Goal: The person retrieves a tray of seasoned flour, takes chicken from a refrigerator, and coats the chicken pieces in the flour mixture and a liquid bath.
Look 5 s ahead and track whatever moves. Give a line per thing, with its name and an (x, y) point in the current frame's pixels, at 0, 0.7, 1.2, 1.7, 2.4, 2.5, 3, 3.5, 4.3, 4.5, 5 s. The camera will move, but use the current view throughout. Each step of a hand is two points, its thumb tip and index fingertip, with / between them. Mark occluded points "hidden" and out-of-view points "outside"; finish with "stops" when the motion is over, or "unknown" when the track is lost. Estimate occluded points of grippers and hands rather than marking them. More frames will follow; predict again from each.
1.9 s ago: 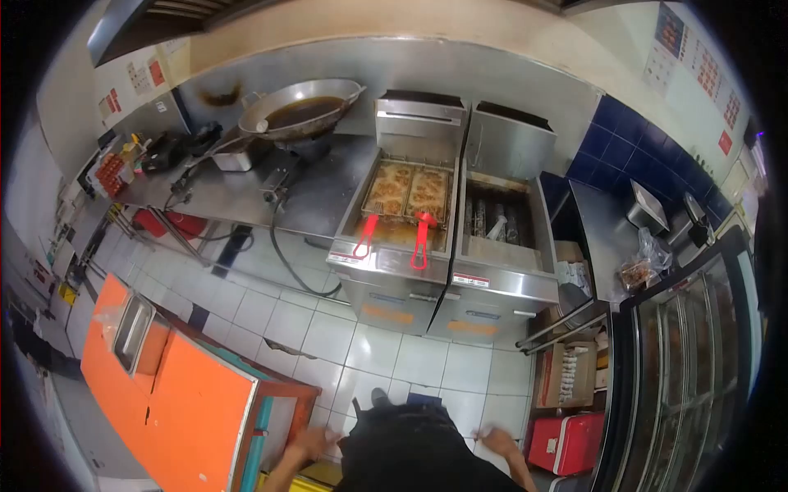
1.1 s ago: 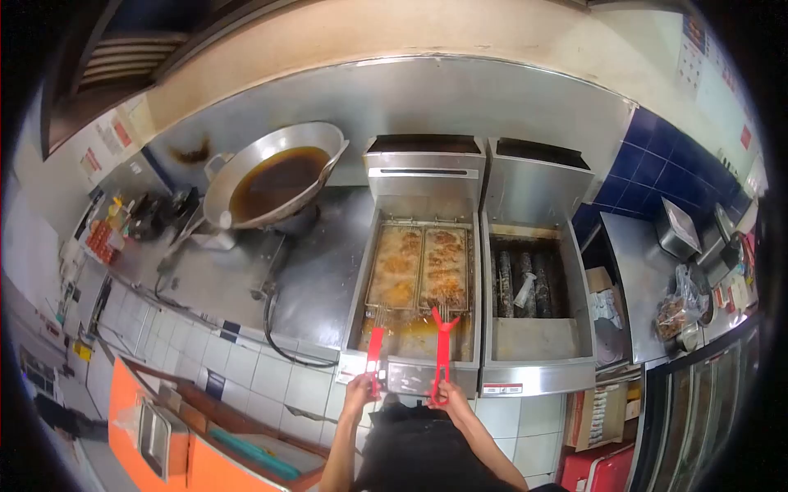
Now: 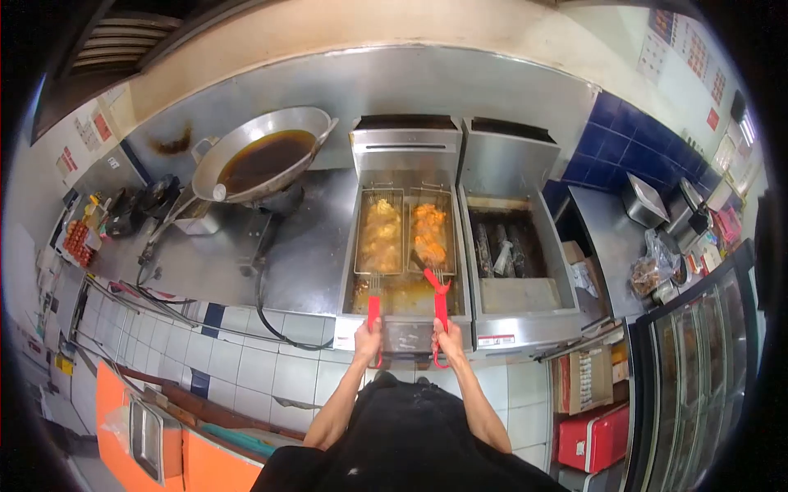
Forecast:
left hand: (380, 317)/(381, 327) (384, 305)/(388, 319) (307, 324)/(311, 322) (242, 279)/(241, 281) (243, 271)/(255, 277) (244, 271)/(256, 276) (246, 275)/(242, 278) unknown
right hand: (435, 319)/(435, 330) (434, 310)/(435, 316) (428, 298)/(436, 294) (293, 347)/(294, 347) (326, 347)/(325, 349) (327, 360)/(326, 360) (322, 421)/(322, 423) unknown

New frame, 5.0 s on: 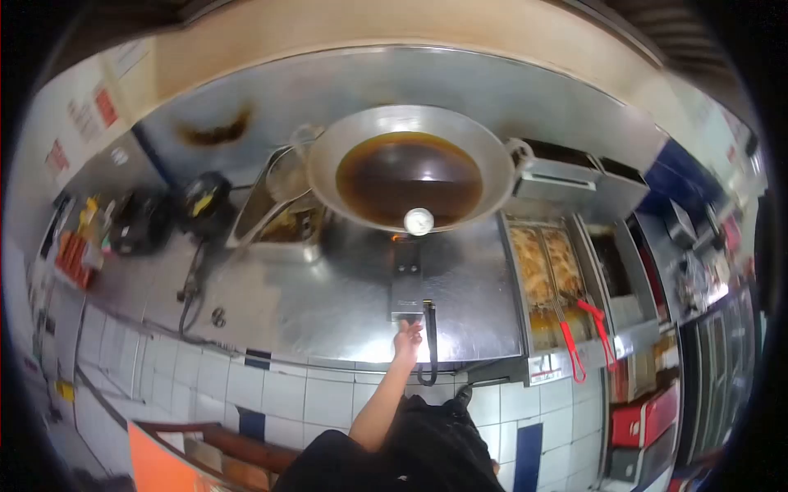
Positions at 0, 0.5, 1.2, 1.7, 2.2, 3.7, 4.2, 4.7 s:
large steel tray of orange seasoned flour: (244, 474) (244, 474) (244, 474) (244, 474) hidden (233, 479) (240, 457) (239, 424)
left hand: (400, 318)/(415, 322) (405, 320)/(412, 320) (423, 250)/(417, 231) (428, 416)/(423, 411) (354, 432)/(346, 428) (237, 452)/(240, 457) (239, 429)/(245, 430) (243, 462)/(250, 471)
right hand: (486, 457)/(485, 457) (488, 455)/(486, 454) (482, 445)/(480, 445) (486, 392)/(484, 395) (398, 343)/(400, 348) (220, 392)/(226, 395) (242, 429)/(249, 425) (229, 387)/(234, 384)

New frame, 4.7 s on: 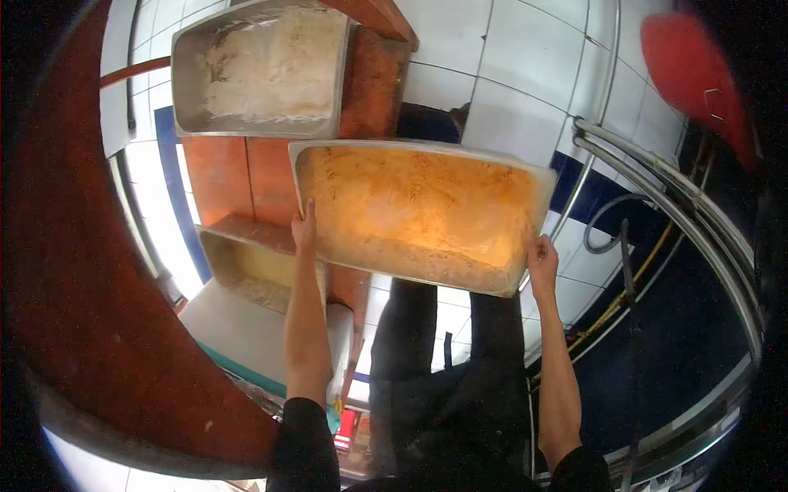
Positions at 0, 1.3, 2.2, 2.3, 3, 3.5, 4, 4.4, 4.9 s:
large steel tray of orange seasoned flour: (419, 214) hidden outside outside outside outside outside outside outside

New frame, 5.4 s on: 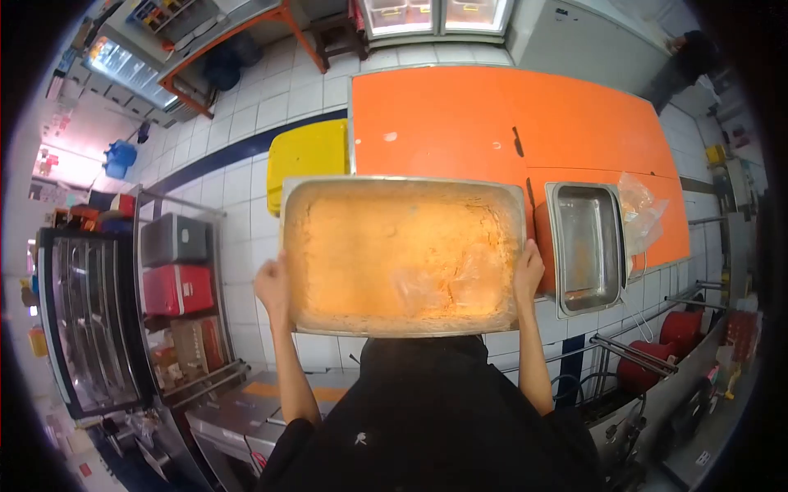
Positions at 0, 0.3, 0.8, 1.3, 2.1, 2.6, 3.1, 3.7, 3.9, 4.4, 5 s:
large steel tray of orange seasoned flour: (401, 257) (417, 238) stops
small clear plastic bag: (419, 290) (419, 290) (346, 242) (367, 237) hidden hidden hidden hidden hidden hidden hidden
small clear plastic bag: (474, 278) (471, 275) (431, 266) (408, 245) hidden hidden hidden hidden hidden hidden hidden
left hand: (281, 256)/(278, 280) (338, 273)/(330, 263) (348, 255)/(352, 253) (438, 292)/(438, 283) (682, 392)/(679, 390) (728, 297)/(726, 297) (689, 235)/(683, 233) (669, 162)/(665, 164) (665, 113)/(660, 115) (634, 86)/(632, 88) (515, 13)/(512, 16)
right hand: (531, 243)/(524, 246) (479, 283)/(488, 258) (442, 254)/(448, 254) (508, 312)/(506, 314) (651, 351)/(647, 351) (658, 333)/(653, 335) (697, 288)/(694, 290) (698, 180)/(695, 183) (684, 148)/(683, 153) (613, 24)/(610, 26) outside

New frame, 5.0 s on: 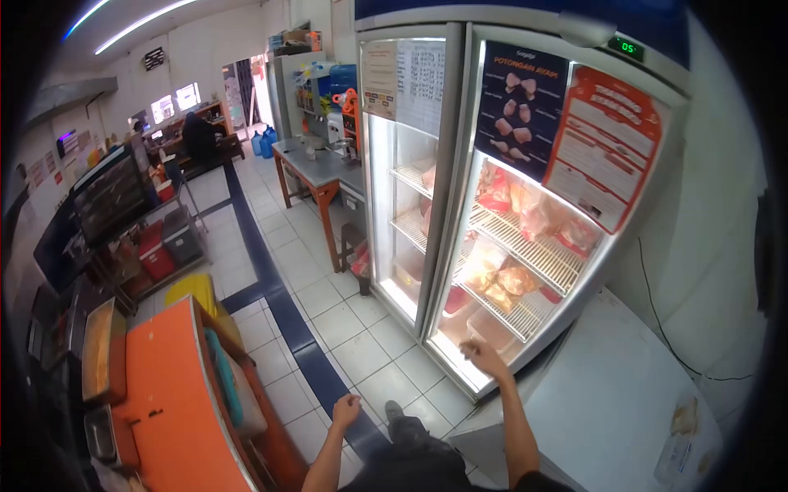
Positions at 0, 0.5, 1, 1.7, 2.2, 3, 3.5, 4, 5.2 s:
glass refrigerator door with chicken poster: (532, 228) (512, 185) (556, 240) (608, 446) stops
red-printed plastic bag of raw chicken: (576, 236) (576, 236) (576, 236) hidden hidden (530, 235) (391, 197) (364, 193) (525, 223)
left hand: (357, 402)/(358, 402) (290, 380)/(293, 386) (268, 261)/(269, 265) (381, 293)/(381, 297) unknown
right hand: (464, 349)/(461, 345) (441, 190)/(452, 190) (415, 220)/(431, 215) (512, 256)/(513, 258) unknown

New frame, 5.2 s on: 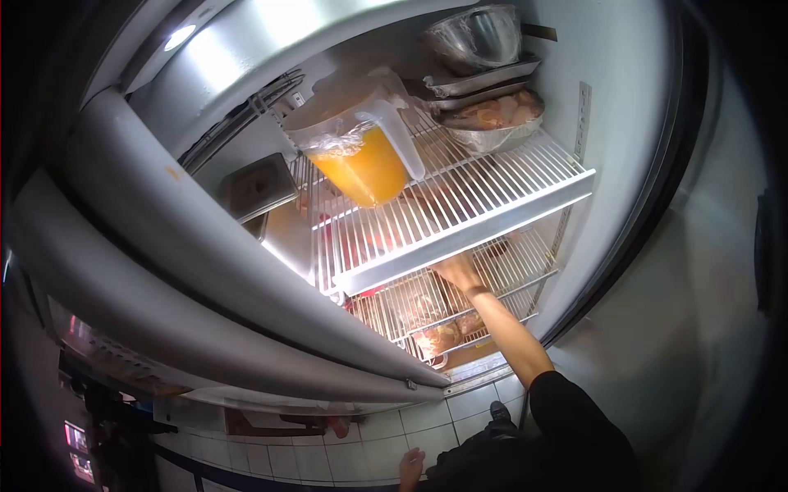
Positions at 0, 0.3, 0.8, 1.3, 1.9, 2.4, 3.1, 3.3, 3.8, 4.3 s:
red-printed plastic bag of raw chicken: (471, 288) (501, 236) hidden hidden hidden hidden hidden hidden hidden hidden
red-printed plastic bag of raw chicken: (441, 258) (459, 262) (328, 475) outside hidden hidden hidden hidden hidden hidden
left hand: (423, 452)/(417, 450) (401, 448)/(398, 442) outside/(287, 476) outside unknown
right hand: (432, 262)/(442, 240) (464, 262)/(474, 247) (359, 466)/(362, 452) outside outside unknown

